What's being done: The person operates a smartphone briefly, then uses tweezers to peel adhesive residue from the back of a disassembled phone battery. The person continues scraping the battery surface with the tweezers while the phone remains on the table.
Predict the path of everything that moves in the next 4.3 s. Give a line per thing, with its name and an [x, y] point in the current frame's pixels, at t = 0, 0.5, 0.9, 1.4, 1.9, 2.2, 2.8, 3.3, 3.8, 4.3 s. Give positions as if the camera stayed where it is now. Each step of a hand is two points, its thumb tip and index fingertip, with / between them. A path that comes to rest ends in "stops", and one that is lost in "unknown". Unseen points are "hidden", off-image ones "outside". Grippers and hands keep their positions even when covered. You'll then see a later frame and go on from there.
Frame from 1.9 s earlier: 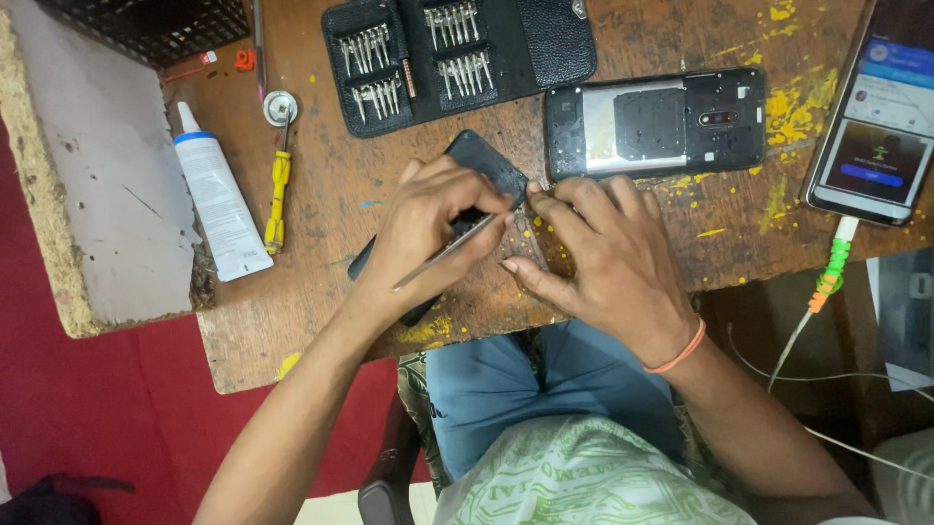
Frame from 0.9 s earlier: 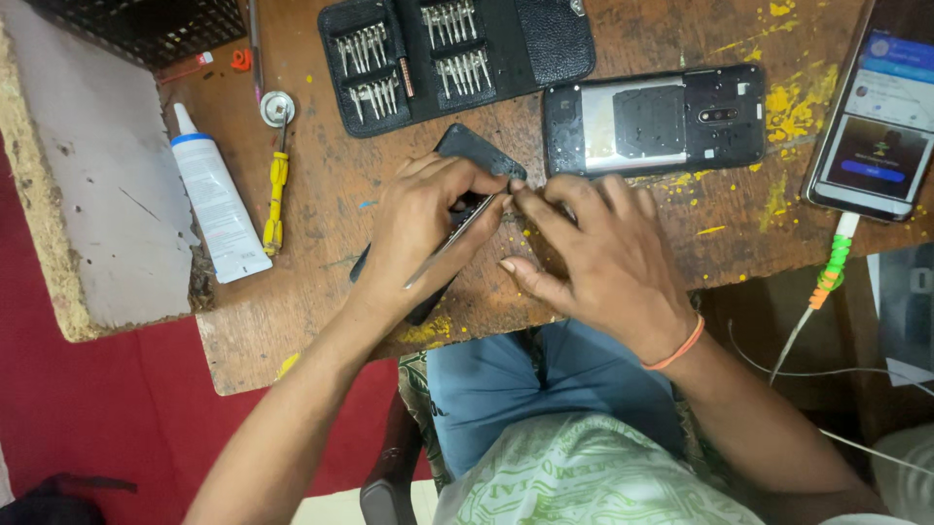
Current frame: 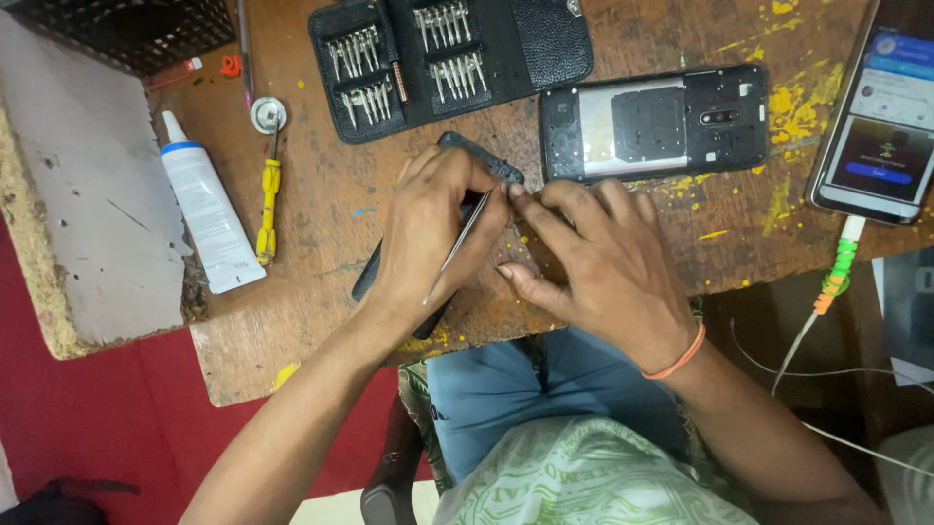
metal tweezers: [461, 241] [459, 246] [455, 234] [455, 236] [451, 239] [453, 243] [416, 229] [366, 212] [374, 214] [394, 214]
black phone back cover: [464, 216] [463, 218] [458, 216] [454, 217] [456, 217] [458, 219] [448, 247] [434, 258] stops
left hand: [500, 200]/[484, 192] [499, 207]/[484, 201] [495, 201]/[482, 195] [491, 199]/[479, 195] [495, 208]/[485, 201] [494, 210]/[484, 203] [480, 194]/[475, 187] [441, 163]/[468, 166] [458, 181]/[468, 188] [474, 190]/[476, 177]
right hand: [509, 275]/[521, 194] [509, 274]/[521, 195] [511, 272]/[523, 193] [511, 274]/[527, 199] [512, 272]/[525, 197] [512, 273]/[526, 199] [514, 263]/[529, 191] [540, 265]/[529, 244] [553, 276]/[521, 249] [552, 288]/[521, 262]

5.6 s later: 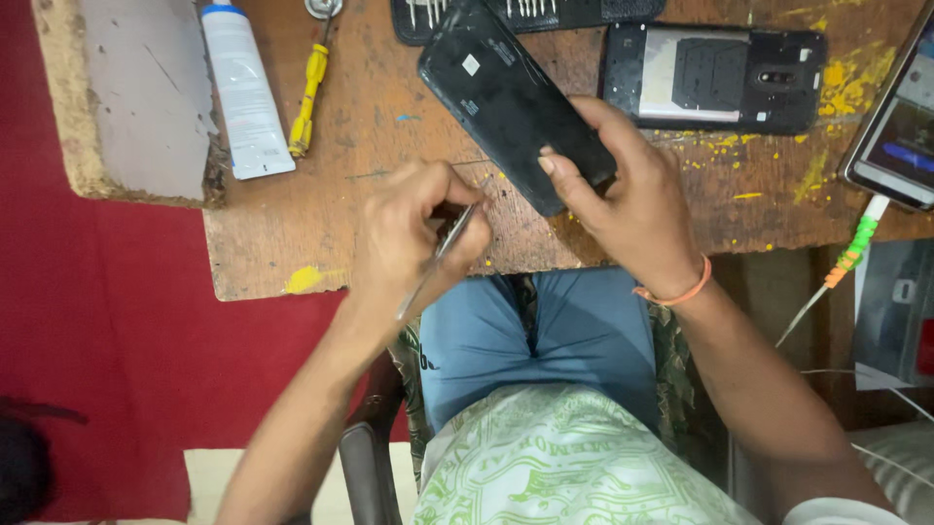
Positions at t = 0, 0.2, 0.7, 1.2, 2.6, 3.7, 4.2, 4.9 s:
metal tweezers: [444, 251] [448, 245] [450, 235] [439, 268] [472, 288] [472, 278] [472, 284] [465, 288]
black phone back cover: [514, 105] [511, 107] [493, 124] [499, 128] [505, 107] [501, 107] stops
left hand: [481, 213]/[467, 205] [490, 225]/[472, 215] [500, 220]/[476, 208] [491, 234]/[473, 234] [505, 247]/[494, 244] [504, 244]/[490, 246] [502, 246]/[491, 246] [502, 257]/[491, 256]
right hand: [549, 157]/[563, 103] [544, 157]/[560, 103] [526, 197]/[522, 161] [535, 184]/[546, 165] [514, 189]/[509, 157] stops

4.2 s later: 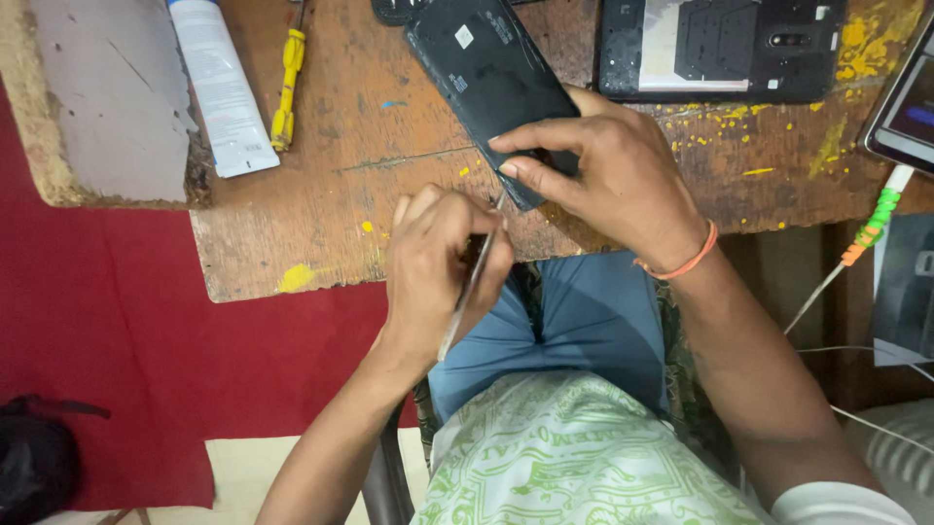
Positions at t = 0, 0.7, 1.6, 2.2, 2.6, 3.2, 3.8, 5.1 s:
metal tweezers: [473, 277] [466, 281] [466, 273] [463, 265] [461, 277] [470, 262] [472, 255] [466, 268]
left hand: [503, 236]/[491, 237] [503, 247]/[491, 248] [496, 232]/[481, 230] [485, 223]/[473, 218] [493, 231]/[480, 231] [489, 213]/[475, 212] [493, 211]/[479, 211] [495, 230]/[482, 226]

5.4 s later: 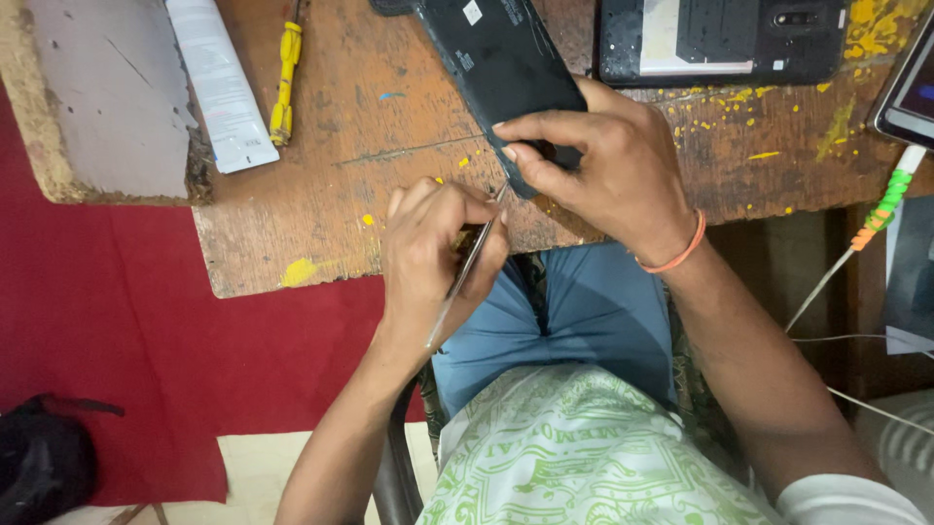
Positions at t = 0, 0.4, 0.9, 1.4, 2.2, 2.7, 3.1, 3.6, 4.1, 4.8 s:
metal tweezers: [468, 264] [471, 275] [469, 276] [463, 271] [467, 268] [458, 263] [461, 263] [464, 272] [465, 270] [403, 241]
left hand: [500, 224]/[487, 224] [504, 240]/[494, 236] [505, 235]/[495, 232] [507, 233]/[490, 233] [506, 225]/[487, 228] [498, 216]/[481, 219] [503, 219]/[484, 222] [504, 230]/[488, 230] [502, 235]/[487, 233] [467, 208]/[447, 194]
right hand: [513, 157]/[507, 129] [513, 156]/[506, 128] [512, 157]/[505, 130] [511, 156]/[505, 129] [511, 157]/[506, 128] [511, 157]/[503, 128] [511, 157]/[505, 127] [509, 158]/[504, 131] [509, 156]/[504, 126] [505, 181]/[515, 110]

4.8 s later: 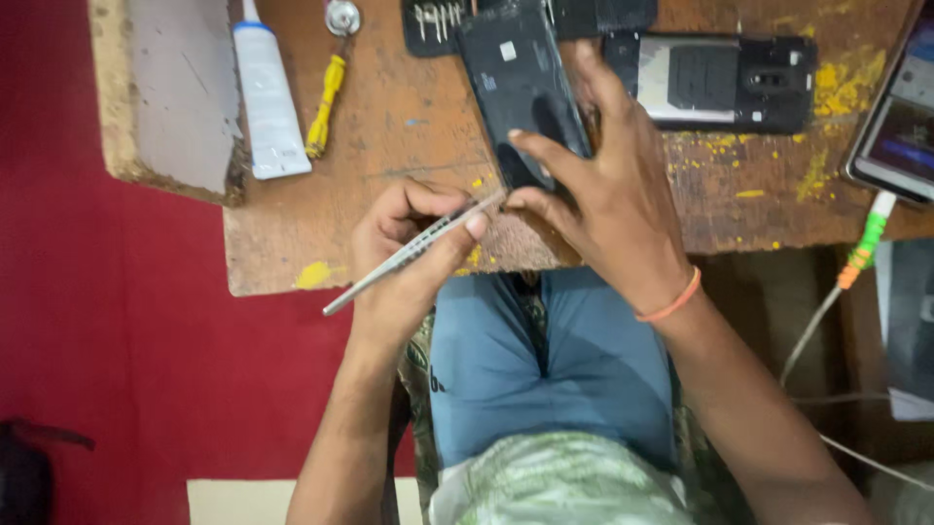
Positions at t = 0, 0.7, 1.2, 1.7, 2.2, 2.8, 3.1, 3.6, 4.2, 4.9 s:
metal tweezers: [413, 251] [365, 233] [360, 205] [387, 204] [392, 195] [387, 197] [398, 195] [392, 197] [374, 181] [379, 182]
black phone back cover: [525, 95] [523, 94] [516, 142] [516, 143] [511, 152] [520, 156] [518, 152] stops
left hand: [476, 225]/[458, 211] [421, 193]/[407, 187] [408, 171]/[386, 161] [435, 174]/[415, 174] [440, 174]/[419, 168] [437, 174]/[421, 168] [444, 174]/[427, 173] [436, 168]/[422, 167] [427, 153]/[414, 153] [427, 157]/[414, 155]
right hand: [512, 203]/[524, 140] [516, 198]/[546, 188] [532, 250]/[533, 232] [519, 235]/[517, 192] [522, 213]/[441, 111] [515, 212]/[454, 92] [515, 208]/[447, 85] [517, 201]/[447, 81] stops

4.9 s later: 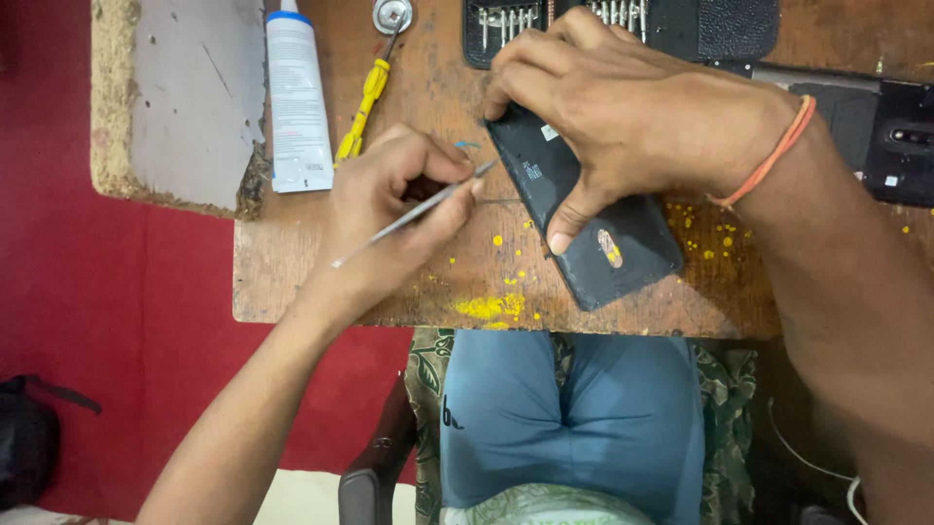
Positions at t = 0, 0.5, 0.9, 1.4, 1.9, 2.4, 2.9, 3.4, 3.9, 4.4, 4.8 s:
metal tweezers: [413, 214] [418, 213] [417, 228] [425, 236] [446, 269] [455, 286] [443, 273] [443, 285] [449, 276] [441, 270] [431, 238]
black phone back cover: [576, 187] [577, 192] [581, 204] [571, 216] [586, 212] [600, 203] [593, 200] [590, 201] [589, 200] stops
left hand: [471, 191]/[457, 187] [466, 184]/[450, 182] [467, 203]/[453, 200] [472, 219]/[453, 206] [496, 248]/[485, 230] [501, 252]/[485, 239] [492, 240]/[476, 233] [501, 255]/[483, 250] [499, 259]/[481, 250] [494, 244]/[476, 236] [482, 204]/[462, 202]
right hand: [569, 243]/[499, 102] [572, 249]/[499, 110] [574, 261]/[507, 132] [531, 296]/[525, 222] [583, 301]/[551, 245] [578, 280]/[570, 245] [568, 278]/[556, 250] [566, 284]/[554, 250] [561, 285]/[552, 250] stops

